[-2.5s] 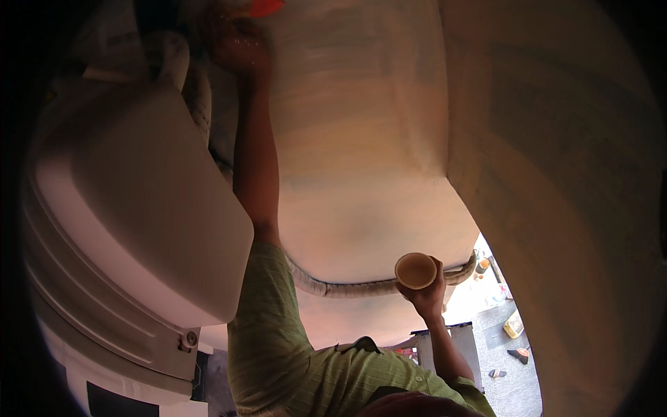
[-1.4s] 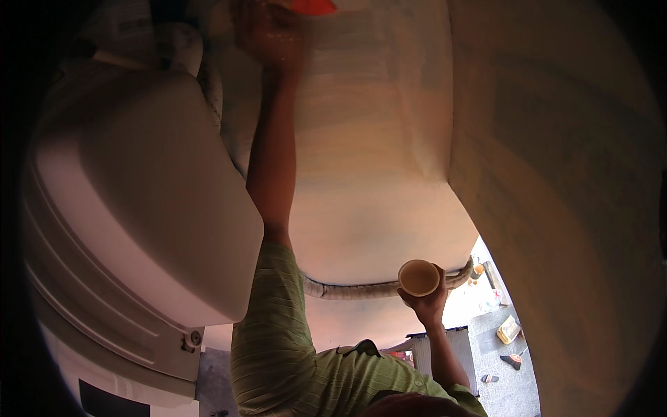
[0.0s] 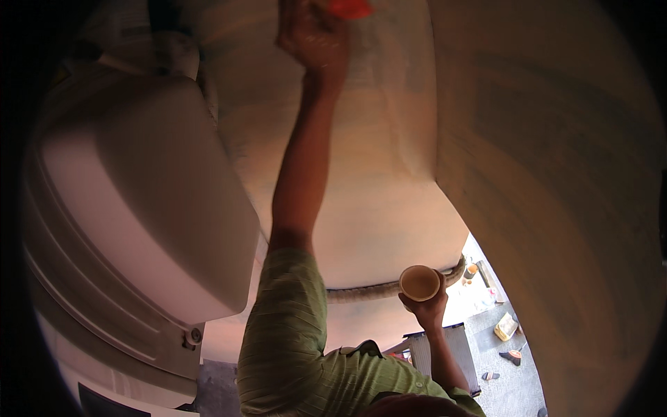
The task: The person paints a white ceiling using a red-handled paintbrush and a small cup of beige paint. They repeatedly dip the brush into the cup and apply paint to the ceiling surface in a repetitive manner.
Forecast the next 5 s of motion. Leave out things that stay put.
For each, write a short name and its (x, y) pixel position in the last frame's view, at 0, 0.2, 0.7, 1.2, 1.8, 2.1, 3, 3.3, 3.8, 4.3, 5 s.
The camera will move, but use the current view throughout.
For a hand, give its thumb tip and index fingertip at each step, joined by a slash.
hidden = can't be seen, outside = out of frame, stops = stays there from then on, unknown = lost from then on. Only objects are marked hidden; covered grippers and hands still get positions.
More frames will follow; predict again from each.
red-handled paintbrush: (329, 5) (255, 25) (291, 15) (429, 8) (249, 18) (259, 16) (311, 14) (249, 30) (434, 28) (284, 1) outside
small cup of beige paint: (420, 284) (415, 283) (411, 290) (410, 289) (410, 287) (407, 290) (417, 293) (410, 291) (417, 294) (420, 292) (411, 293)
left hand: outside (252, 24)/(243, 4) (273, 18)/(265, 2) outside (239, 20)/(236, 8) (260, 18)/(258, 10) (317, 1)/outside (240, 36)/(232, 16) (421, 20)/outside outside outside

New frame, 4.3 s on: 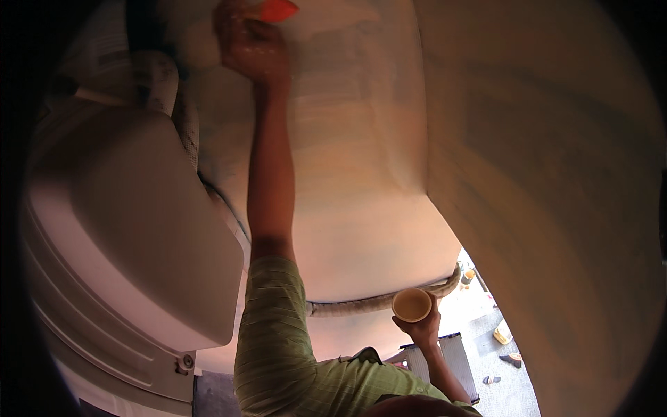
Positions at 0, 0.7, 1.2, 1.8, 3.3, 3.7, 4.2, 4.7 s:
red-handled paintbrush: (256, 13) outside outside outside hidden outside outside outside
small cup of beige paint: (412, 305) (401, 307) (402, 308) (407, 308) (407, 308) (402, 310) (408, 309) (395, 308)
left hand: (243, 7)/outside outside outside outside outside outside outside outside
right hand: (393, 316)/(418, 292) (382, 319)/(408, 295) (384, 320)/(409, 295) (387, 319)/(412, 297) (389, 319)/(415, 295) (385, 322)/(411, 297) (390, 320)/(416, 298) (378, 321)/(403, 295)

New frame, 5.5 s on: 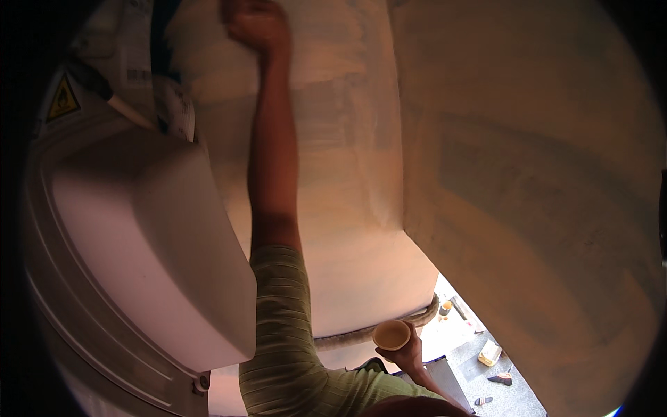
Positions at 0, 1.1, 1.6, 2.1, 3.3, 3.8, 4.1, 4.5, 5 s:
red-handled paintbrush: hidden hidden outside hidden (214, 48) (336, 37) (421, 51) (334, 99) (235, 137)
small cup of beige paint: (392, 336) (397, 337) (387, 335) (392, 335) (384, 345) (387, 348) (388, 348) (389, 348) (374, 353)
left hand: outside outside outside outside (210, 49)/(207, 37) (307, 33)/(300, 16) (406, 50)/(401, 31) (328, 85)/(325, 68) (238, 126)/(233, 108)
right hand: (374, 348)/(396, 323) (379, 349)/(405, 326) (370, 348)/(394, 323) (376, 347)/(399, 325) (368, 359)/(389, 333) (370, 361)/(391, 337) (372, 360)/(394, 336) (372, 361)/(392, 337) (361, 365)/(379, 340)

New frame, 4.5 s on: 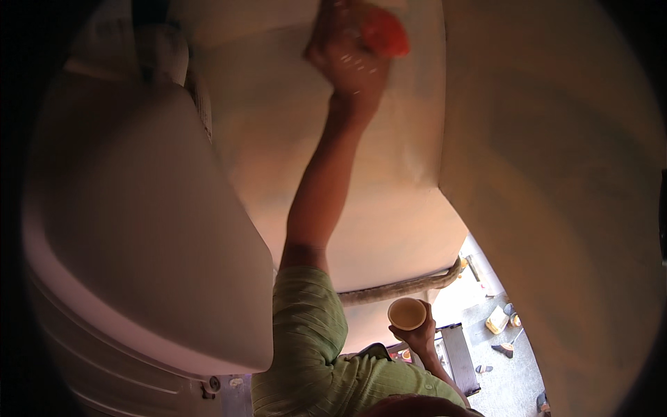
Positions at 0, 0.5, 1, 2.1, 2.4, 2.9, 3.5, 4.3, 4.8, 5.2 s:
red-handled paintbrush: (365, 21) (236, 72) (384, 53) (306, 63) (383, 61) (378, 257) (432, 295) (427, 292) (404, 314) (406, 310)
small cup of beige paint: (407, 314) (392, 317) (398, 321) (399, 319) (406, 317) (404, 310) (422, 321) (423, 318) (435, 305) (435, 304)
left hand: (357, 5)/outside (238, 59)/(232, 39) (393, 43)/(385, 31) (298, 47)/(287, 34) (405, 61)/(398, 43) (395, 276)/(402, 262) (423, 309)/(427, 301) (421, 307)/(432, 297) (405, 322)/(430, 316) (400, 321)/(427, 311)
right hand: (388, 327)/(412, 302) (377, 330)/(398, 303) (382, 334)/(405, 308) (384, 331)/(406, 306) (389, 328)/(413, 303) (386, 323)/(414, 295) (401, 328)/(436, 304) (402, 323)/(436, 304) (408, 312)/(445, 292) (408, 313)/(442, 289)

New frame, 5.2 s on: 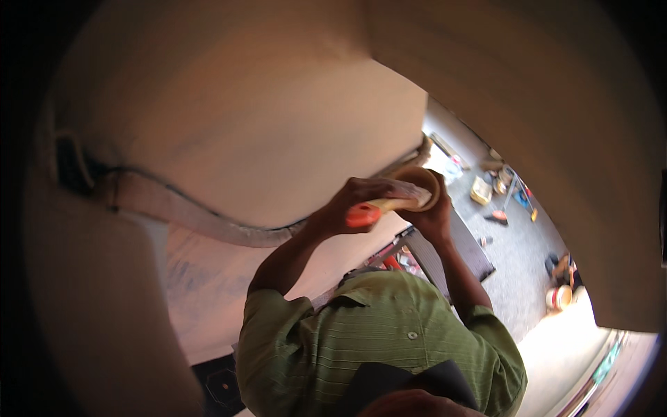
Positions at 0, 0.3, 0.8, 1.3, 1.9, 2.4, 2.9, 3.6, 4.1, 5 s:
red-handled paintbrush: (388, 204) (397, 210) (386, 203) (392, 194) (363, 181) (248, 47) (173, 71) (117, 103) (179, 7) (128, 63)
small cup of beige paint: (418, 189) (413, 186) (408, 180) (408, 177) (404, 172) (396, 173) (397, 179) (392, 193) (391, 198) (389, 201)
left hand: (386, 219)/(411, 199) (393, 217)/(415, 197) (388, 209)/(410, 189) (379, 209)/(408, 183) (385, 183)/(400, 165) (292, 31)/(311, 8) unknown
right hand: (392, 207)/(419, 170) (388, 206)/(413, 168) (384, 201)/(408, 163) (384, 198)/(409, 159) (381, 190)/(403, 153) (378, 192)/(399, 155) (380, 199)/(400, 162) (379, 213)/(393, 176) (378, 217)/(391, 181) (376, 221)/(389, 184)

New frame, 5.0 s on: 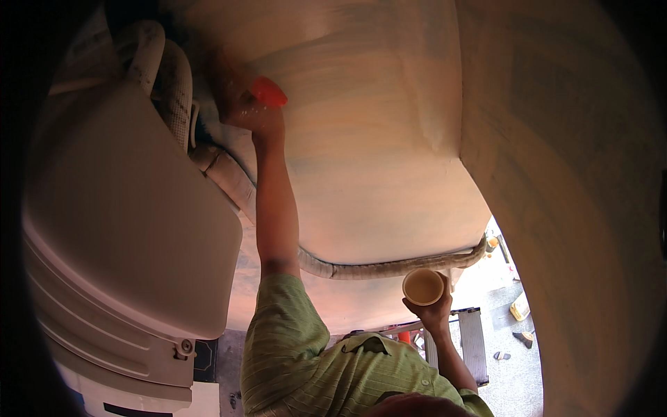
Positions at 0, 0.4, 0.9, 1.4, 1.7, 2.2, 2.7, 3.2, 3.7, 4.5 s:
red-handled paintbrush: (250, 81) (412, 63) (302, 90) (318, 79) (406, 84) (322, 90) (266, 90) (383, 78) (276, 67) (342, 61)
small cup of beige paint: (423, 287) (430, 291) (429, 287) (421, 282) (426, 283) (427, 285) (411, 299) (416, 304) (406, 301) (414, 303)
left hand: (243, 59)/(224, 47) (407, 37)/(393, 13) (310, 64)/(300, 46) (313, 65)/(307, 50) (398, 68)/(398, 53) (315, 71)/(311, 55) (273, 77)/(257, 67) (392, 57)/(386, 43) (282, 48)/(271, 34) (355, 38)/(341, 14)
right hand: (404, 299)/(430, 273) (410, 301)/(438, 277) (409, 297)/(440, 275) (402, 291)/(432, 269) (405, 290)/(438, 272) (407, 292)/(439, 272) (393, 308)/(425, 286) (397, 311)/(428, 291) (388, 308)/(419, 287) (395, 308)/(427, 289)

